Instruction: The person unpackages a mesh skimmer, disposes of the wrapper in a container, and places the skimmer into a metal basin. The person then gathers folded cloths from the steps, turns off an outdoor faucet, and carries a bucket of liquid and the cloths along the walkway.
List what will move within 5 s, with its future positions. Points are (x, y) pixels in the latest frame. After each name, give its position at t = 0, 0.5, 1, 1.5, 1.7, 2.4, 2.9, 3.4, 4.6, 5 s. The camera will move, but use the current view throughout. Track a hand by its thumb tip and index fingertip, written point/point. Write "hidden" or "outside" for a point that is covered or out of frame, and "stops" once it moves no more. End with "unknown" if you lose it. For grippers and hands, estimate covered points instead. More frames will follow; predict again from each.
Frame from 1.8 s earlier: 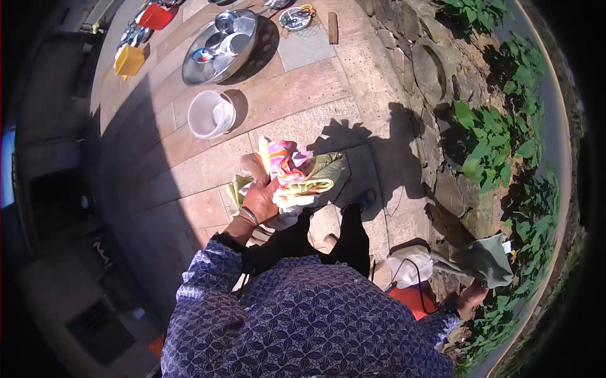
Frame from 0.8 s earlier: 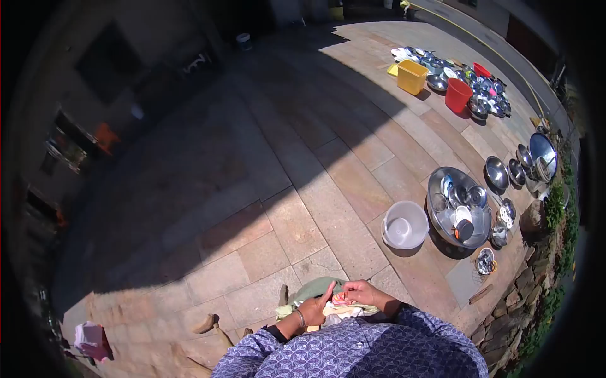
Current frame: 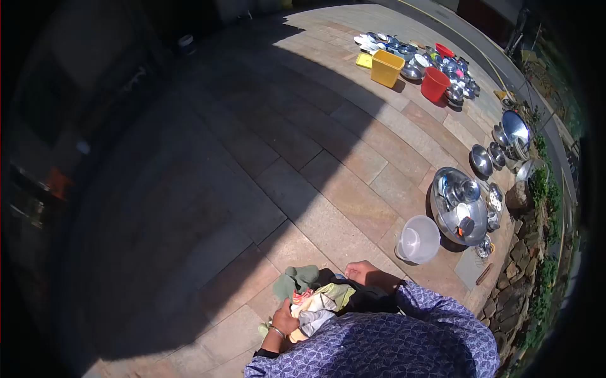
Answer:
bundle of colorful cloths: (317, 304) (213, 280) (164, 231) (140, 156) (136, 134) (145, 87) (157, 69) (164, 56) (171, 43) (176, 39)
gray-green towel: (295, 281) (196, 277) (151, 201) (133, 154) (134, 134) (141, 87) (162, 66) (161, 56) (169, 50) (175, 44)
left hand: (297, 317)/(290, 301) (208, 294)/(201, 294) (163, 235)/(158, 241) (138, 158)/(132, 163) (134, 135)/(129, 141) (143, 87)/(139, 92) (156, 68)/(152, 73) (162, 55)/(158, 59) (169, 42)/(167, 44) (173, 38)/(172, 40)
right hand: (350, 276)/(349, 276) (331, 206)/(330, 208) (234, 132)/(236, 135) (203, 109)/(204, 111) (191, 84)/(191, 86) (194, 69)/(194, 70) (200, 38)/(199, 39) (201, 35)/(201, 36) (186, 36)/(188, 38) (188, 38)/(188, 39)

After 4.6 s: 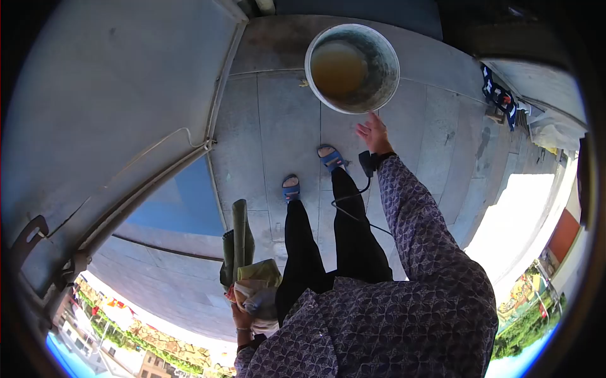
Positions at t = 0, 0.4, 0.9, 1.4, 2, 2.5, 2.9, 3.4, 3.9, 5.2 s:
bundle of colorful cloths: (256, 291) (280, 294) (286, 307) (278, 322) (246, 314) (215, 313) (213, 319) (220, 321) hidden hidden
gray-green towel: (238, 241) (273, 261) (264, 276) (250, 289) (238, 298) (203, 300) (201, 302) (216, 307) hidden hidden
dirty white bucket with blue label: (352, 69) (353, 64) (347, 95) (340, 199) (264, 247) (218, 259) (185, 242) (183, 230) stops
left hand: (247, 300)/(238, 298) (272, 308)/(265, 308) (287, 318)/(280, 318) (284, 330)/(276, 328) (252, 326)/(246, 324) (219, 322)/(213, 321) (215, 321)/(210, 319) (222, 319)/(218, 316) unknown
right hand: (372, 113)/(369, 114) (368, 99)/(367, 94) (370, 111)/(374, 108) (352, 238)/(360, 220) (265, 282)/(271, 270) (221, 300)/(226, 288) (186, 273)/(190, 263) (192, 260)/(196, 252) (274, 301)/(281, 292) (308, 312)/(309, 307)

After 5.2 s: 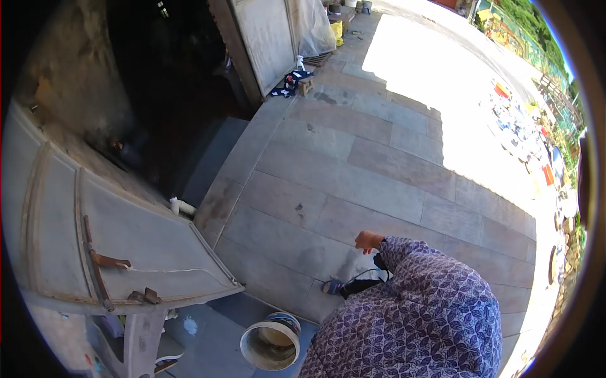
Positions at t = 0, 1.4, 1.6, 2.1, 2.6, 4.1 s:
right hand: (357, 248)/(358, 247) (254, 367)/(251, 362) outside/(227, 377) outside/(132, 376) (92, 346)/(90, 338) (106, 358)/(107, 357)

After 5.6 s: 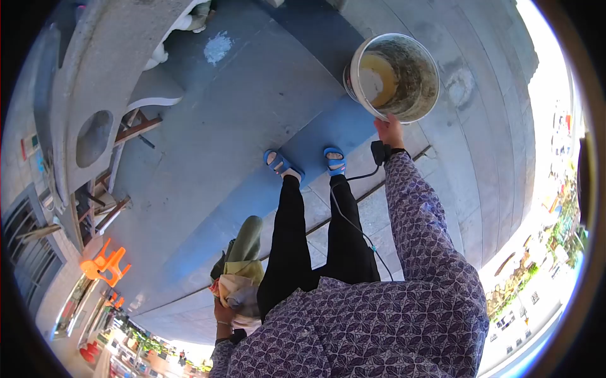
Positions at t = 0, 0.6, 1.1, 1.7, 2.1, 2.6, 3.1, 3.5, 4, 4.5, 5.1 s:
bundle of colorful cloths: (239, 285) (273, 283) (275, 303) (257, 306) (254, 308) (236, 310) (210, 307) (188, 311) (166, 314) (150, 316) (138, 311)
gray-green towel: (244, 241) (265, 256) (256, 293) (243, 286) (234, 282) (224, 295) (196, 290) (180, 299) (160, 308) (149, 312) hidden
dirty white bucket with blue label: (393, 78) (402, 134) (398, 195) (285, 168) (186, 189) (157, 221) (140, 234) (136, 231) (128, 233) (123, 260) (115, 283)
left hand: (240, 304)/(221, 295) (271, 297)/(258, 293) (283, 314)/(270, 312) (265, 319)/(252, 316) (263, 319)/(258, 318) (237, 319)/(242, 320) (212, 316)/(219, 319) (184, 314)/(195, 318) (165, 318)/(174, 322) (146, 315)/(153, 318) (137, 313)/(142, 315)
right hand: (392, 116)/(387, 116) (428, 165)/(422, 161) (410, 235)/(412, 229) (289, 212)/(293, 206) (173, 218)/(179, 210) (139, 237)/(143, 233) (121, 249)/(123, 244) (116, 248)/(119, 241) (110, 252)/(112, 247) (110, 270)/(111, 267) (106, 289)/(106, 286)

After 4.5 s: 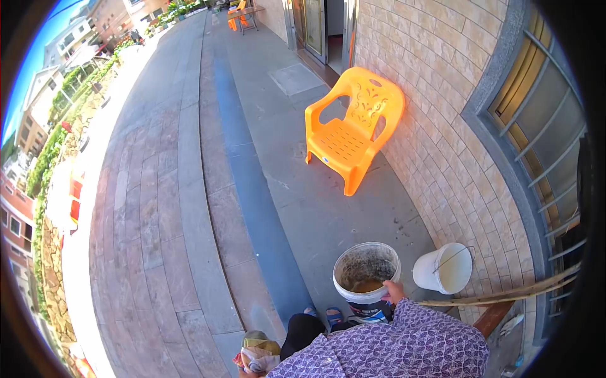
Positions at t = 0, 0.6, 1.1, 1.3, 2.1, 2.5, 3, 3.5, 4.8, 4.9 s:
bundle of colorful cloths: (258, 356) (214, 203) (208, 124) (197, 101) (207, 54) (210, 46) (204, 38) (191, 34) hidden hidden
gray-green towel: (255, 336) hidden hidden hidden hidden (203, 46) (205, 38) (192, 35) hidden hidden
dirty white bucket with blue label: (367, 279) (278, 109) (275, 78) (268, 66) (260, 42) (257, 41) (242, 30) (224, 24) (201, 23) (200, 22)
left hand: (267, 362)/(249, 358) (213, 207)/(202, 212) (202, 124)/(194, 133) (195, 99)/(188, 105) (206, 53)/(201, 55) (208, 45)/(205, 47) (203, 37)/(200, 39) (190, 33)/(186, 36) unknown
right hand: (386, 283)/(387, 284) (298, 111)/(300, 114) (284, 72)/(287, 77) (273, 63)/(277, 64) (267, 35)/(269, 39) (262, 36)/(264, 40) (246, 25)/(248, 28) (227, 20)/(228, 22) (202, 20)/(203, 21) (201, 19)/(203, 21)

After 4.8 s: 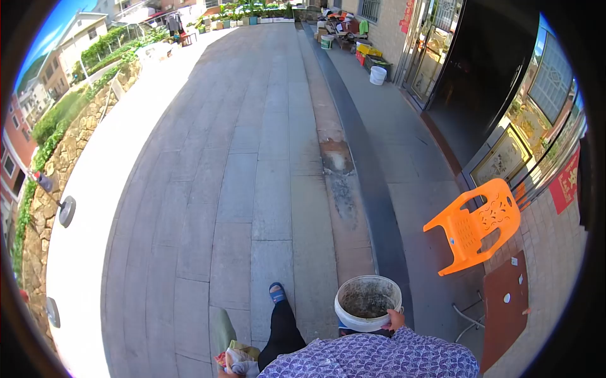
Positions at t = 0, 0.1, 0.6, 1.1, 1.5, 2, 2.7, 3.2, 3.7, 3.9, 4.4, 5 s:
bundle of colorful cloths: hidden hidden (227, 159) (249, 58) (269, 23) (277, 17) (278, 33) (282, 19) (284, 18) (286, 16) (287, 12) (294, 9)
gray-green towel: hidden hidden (230, 149) (251, 53) (276, 25) (279, 18) (280, 33) (285, 20) (286, 18) (288, 17) (292, 13) (301, 15)
dirty white bucket with blue label: (367, 304) (361, 279) (349, 178) (335, 84) (334, 46) (324, 25) (315, 31) (314, 19) (314, 14) (316, 13) (317, 8) (321, 10)
right hand: (388, 309)/(387, 312) (380, 287)/(379, 292) (362, 187)/(361, 195) (350, 83)/(350, 90) (345, 45)/(344, 51) (332, 24)/(332, 27) (320, 30)/(321, 33) (317, 18)/(317, 20) (317, 14)/(318, 16) (317, 13)/(318, 15) (318, 9)/(320, 11) (325, 11)/(326, 14)

